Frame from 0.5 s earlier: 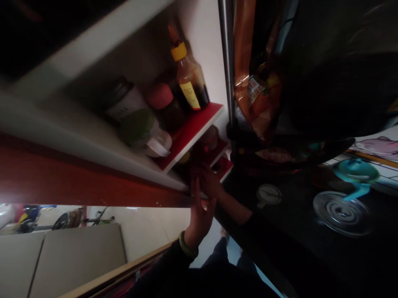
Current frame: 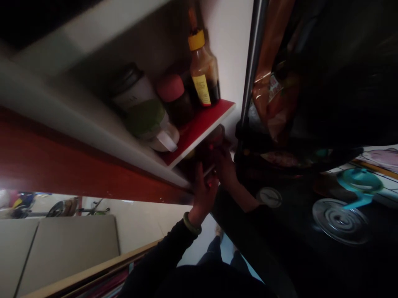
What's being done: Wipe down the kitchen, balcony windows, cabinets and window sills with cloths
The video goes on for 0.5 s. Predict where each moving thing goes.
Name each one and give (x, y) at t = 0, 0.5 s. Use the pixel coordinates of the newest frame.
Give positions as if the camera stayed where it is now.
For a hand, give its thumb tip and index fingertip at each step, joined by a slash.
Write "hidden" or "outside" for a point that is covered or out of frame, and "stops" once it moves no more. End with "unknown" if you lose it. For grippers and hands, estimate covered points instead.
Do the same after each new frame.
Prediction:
pink-red cleaning cloth: (213, 154) (214, 145)
right hand: (218, 160)/(213, 148) (211, 149)/(206, 144)

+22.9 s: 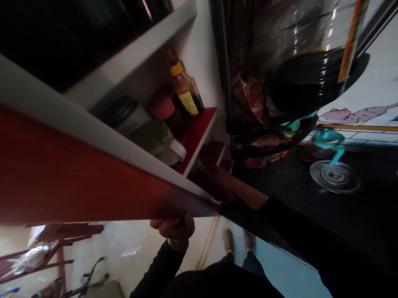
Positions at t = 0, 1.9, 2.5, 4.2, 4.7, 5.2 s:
pink-red cleaning cloth: (215, 187) (187, 179) (168, 177) (215, 195) (220, 202) (221, 204)
right hand: (202, 170)/(208, 173) (184, 181)/(178, 185) (149, 162)/(139, 168) (211, 196)/(209, 199) (221, 203)/(216, 202) (221, 202)/(219, 206)

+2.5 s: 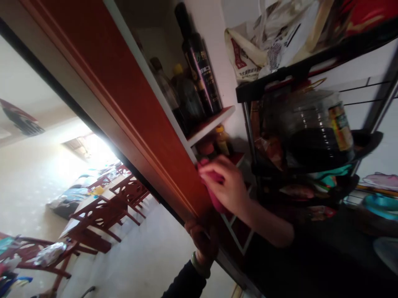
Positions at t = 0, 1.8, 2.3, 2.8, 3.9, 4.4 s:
pink-red cleaning cloth: (212, 184) (238, 228) (244, 247) (245, 252) (241, 249) hidden
right hand: (204, 174)/(200, 174) (234, 228)/(232, 230) (245, 250)/(239, 246) (245, 250)/(242, 255) (235, 259)/(238, 242) unknown

